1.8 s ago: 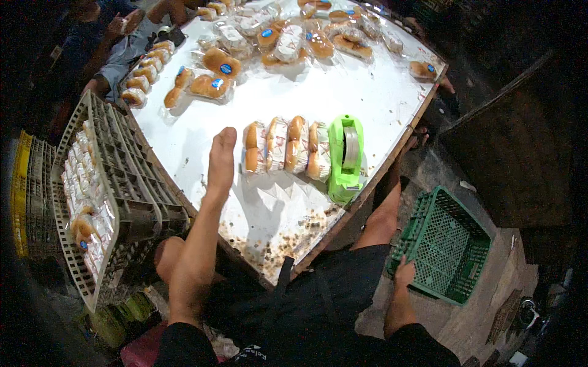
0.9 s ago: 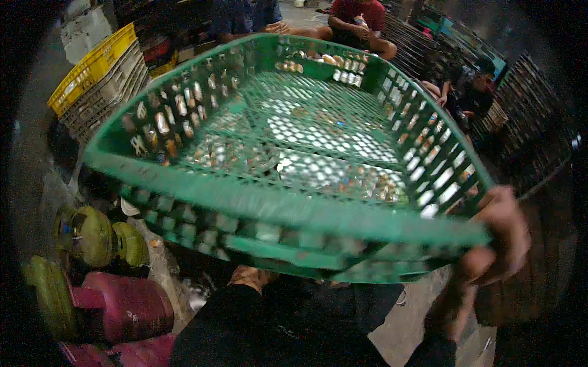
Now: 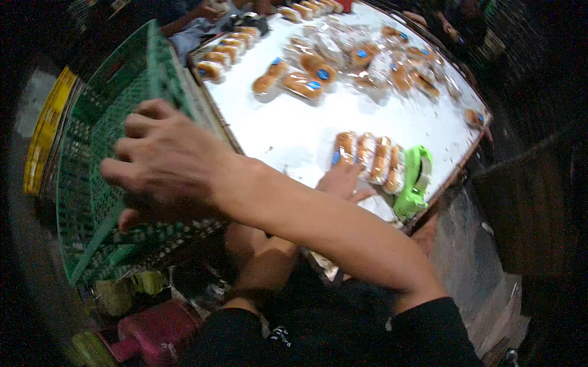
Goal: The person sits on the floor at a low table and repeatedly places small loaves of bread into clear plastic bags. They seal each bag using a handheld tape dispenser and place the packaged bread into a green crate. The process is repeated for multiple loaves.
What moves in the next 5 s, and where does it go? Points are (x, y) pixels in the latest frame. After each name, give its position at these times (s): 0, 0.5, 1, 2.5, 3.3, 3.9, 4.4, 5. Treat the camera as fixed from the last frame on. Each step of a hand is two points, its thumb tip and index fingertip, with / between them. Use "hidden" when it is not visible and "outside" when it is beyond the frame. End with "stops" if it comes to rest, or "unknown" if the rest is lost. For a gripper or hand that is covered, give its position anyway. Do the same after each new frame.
green plastic crate: (119, 147) (117, 149) (122, 168) (131, 145) stops
bagged bread loaf: hidden hidden hidden hidden (348, 154) (366, 210) (356, 218) (345, 216)
left hand: (369, 192)/(359, 167) (369, 183)/(361, 162) (364, 182)/(357, 159) (348, 161)/(340, 138) (327, 130)/(328, 138) (372, 203)/(360, 200) (344, 172)/(343, 180) (349, 176)/(348, 177)
right hand: (128, 212)/(130, 168) (156, 194)/(143, 156) (134, 166)/(142, 116) (409, 75)/(416, 83) (355, 139)/(361, 117) (383, 212)/(384, 208) (394, 191)/(388, 189) (350, 198)/(363, 177)

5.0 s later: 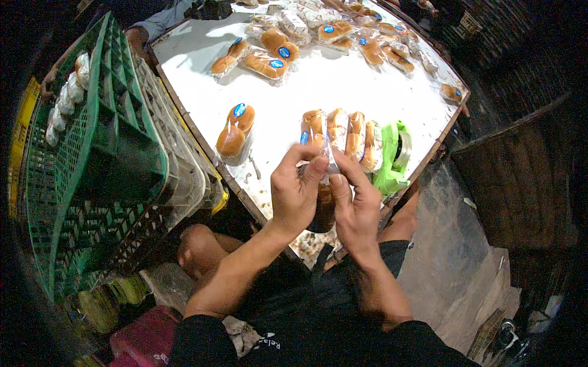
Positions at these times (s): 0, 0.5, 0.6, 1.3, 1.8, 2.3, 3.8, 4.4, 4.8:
bagged bread loaf: (322, 200) (348, 194) (341, 192) (333, 189) (337, 188) (339, 183) (328, 186) (294, 129) (305, 119)
left hand: (323, 154)/(321, 156) (349, 175)/(339, 151) (342, 172)/(330, 153) (327, 154)/(315, 136) (324, 161)/(313, 146) (341, 159)/(333, 148) (320, 152)/(308, 138) (273, 106)/(252, 98) (299, 149)/(277, 116)
right hand: (325, 179)/(338, 154) (356, 175)/(362, 168) (351, 171)/(359, 165) (406, 169)/(405, 177) (341, 171)/(348, 161) (357, 174)/(361, 173) (330, 167)/(341, 151) (303, 135)/(301, 126) (395, 69)/(403, 77)

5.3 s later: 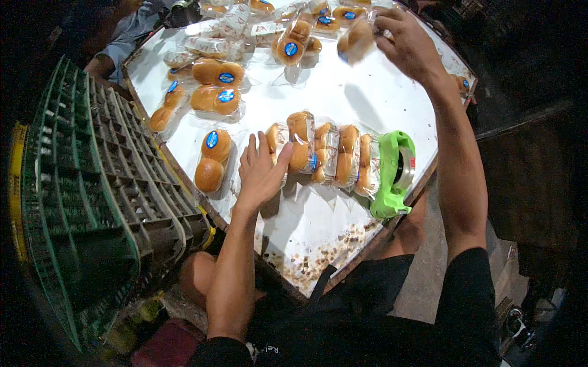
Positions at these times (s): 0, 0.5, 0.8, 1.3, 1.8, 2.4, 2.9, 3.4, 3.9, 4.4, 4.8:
bagged bread loaf: (356, 39) (313, 204) (320, 242) (318, 225) (342, 256) (322, 252) (309, 242) (309, 226) (281, 235) (238, 153) (248, 152)
left hand: (292, 154)/(254, 133) (257, 171)/(290, 161) (315, 238)/(309, 232) (287, 177)/(296, 185) (343, 249)/(331, 229) (327, 213)/(319, 215) (302, 203)/(285, 193) (298, 190)/(296, 182) (306, 213)/(307, 202) (278, 158)/(224, 134) (228, 148)/(198, 138)
right hand: (377, 35)/(375, 26) (322, 227)/(349, 184) (342, 242)/(348, 241) (342, 242)/(346, 241) (381, 235)/(376, 228) (334, 225)/(339, 213) (381, 196)/(403, 180) (405, 215)/(404, 213) (322, 209)/(337, 188) (276, 180)/(281, 165) (292, 171)/(297, 153)

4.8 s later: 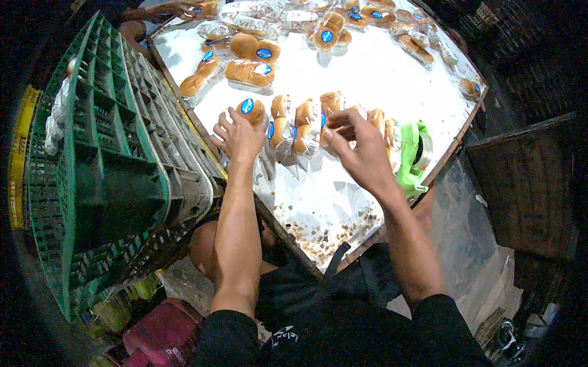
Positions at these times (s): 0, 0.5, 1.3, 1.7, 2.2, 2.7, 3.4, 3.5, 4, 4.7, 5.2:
bagged bread loaf: (248, 117) (353, 185) (354, 208) (360, 235) (357, 215) (359, 204) (339, 201) (337, 200) (345, 206) (262, 124) (259, 124)
bagged bread loaf: (249, 73) (249, 73) (249, 73) (249, 73) (249, 73) (249, 73) (249, 73) (249, 73) (249, 73) (248, 70) (308, 178)
left hand: (258, 119)/(228, 106) (322, 134)/(332, 130) (327, 152)/(329, 158) (345, 160)/(345, 166) (360, 179)/(357, 170) (380, 191)/(367, 182) (346, 163)/(334, 162) (343, 163)/(332, 163) (347, 174)/(339, 170) (257, 106)/(239, 110) (264, 134)/(274, 134)
right hand: (329, 136)/(334, 122) (353, 185)/(387, 149) (391, 220)/(387, 212) (411, 200)/(409, 194) (369, 194)/(376, 167) (380, 190)/(387, 190) (420, 190)/(415, 196) (400, 192)/(392, 200) (350, 181)/(333, 170) (267, 73)/(273, 59) (327, 184)/(340, 156)

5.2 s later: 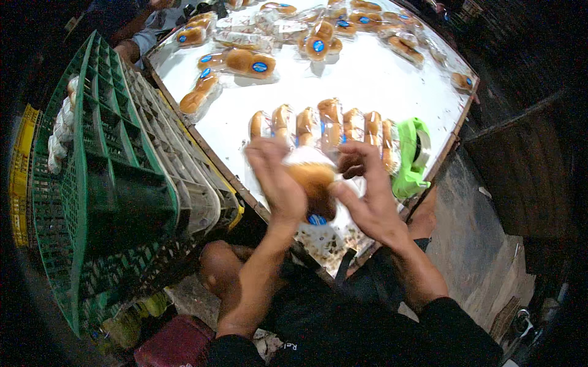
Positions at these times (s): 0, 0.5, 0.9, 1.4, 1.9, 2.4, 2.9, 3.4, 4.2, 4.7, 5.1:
row of bagged bread loaves: (353, 126) (353, 126) (353, 126) (353, 126) (353, 126) (353, 126) (353, 126) (353, 126) (353, 126) (301, 140) (306, 141)
bagged bread loaf: (308, 127) (308, 127) (308, 127) (308, 127) (308, 127) (308, 127) (308, 127) (308, 127) (308, 127) (302, 139) (309, 141)
bagged bread loaf: (283, 124) (283, 124) (283, 124) (283, 124) (283, 124) (283, 124) (283, 124) (283, 124) (283, 124) (277, 140) (286, 142)
bagged bread loaf: (259, 126) (259, 126) (259, 126) (259, 126) (259, 126) (259, 126) (259, 126) (259, 126) (259, 126) (255, 147) (265, 147)
bagged bread loaf: (311, 183) (375, 222) (387, 248) (366, 223) (359, 221) (356, 218) (345, 212) (356, 229) (243, 147) (234, 146) (245, 151)
left hand: (265, 144)/(274, 144) (351, 183)/(350, 188) (363, 182)/(364, 186) (371, 191)/(366, 194) (378, 192)/(368, 194) (360, 185)/(353, 183) (342, 176)/(338, 176) (359, 192)/(352, 185) (298, 131)/(229, 101) (272, 144)/(221, 129) (282, 137)/(239, 124)
right hand: (330, 187)/(340, 160) (398, 206)/(405, 208) (421, 221)/(419, 214) (373, 205)/(376, 184) (380, 202)/(385, 195) (421, 177)/(422, 181) (380, 198)/(370, 204) (354, 202)/(335, 197) (376, 130)/(400, 111) (333, 120)/(354, 99) (333, 120)/(337, 104)

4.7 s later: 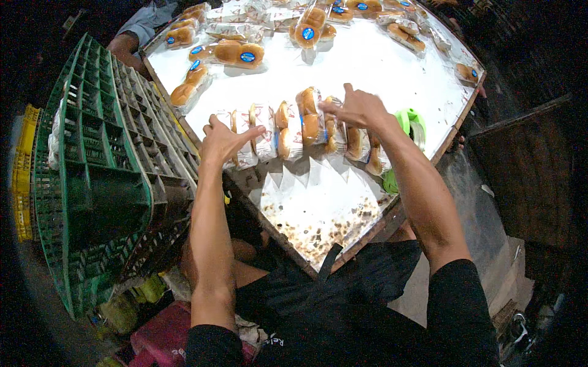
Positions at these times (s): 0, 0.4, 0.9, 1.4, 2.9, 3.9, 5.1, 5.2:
row of bagged bread loaves: (288, 130) (292, 132) hidden (64, 243) (64, 243) (64, 243) hidden hidden
bagged bread loaf: (288, 130) (294, 132) hidden (92, 206) hidden hidden hidden hidden
bagged bread loaf: (263, 131) (271, 133) hidden (85, 224) hidden hidden hidden hidden
bagged bread loaf: (242, 138) (250, 138) hidden (81, 246) hidden hidden hidden hidden
bagged bread loaf: (221, 138) (229, 142) hidden (77, 262) hidden hidden hidden hidden
bagged bread loaf: (311, 28) (311, 28) hidden hidden (273, 107) (342, 239) (319, 198) (326, 197)
left hand: (259, 135)/(211, 120) (266, 129)/(227, 116) unknown
right hand: (322, 110)/(347, 88) (320, 110)/(328, 93) unknown

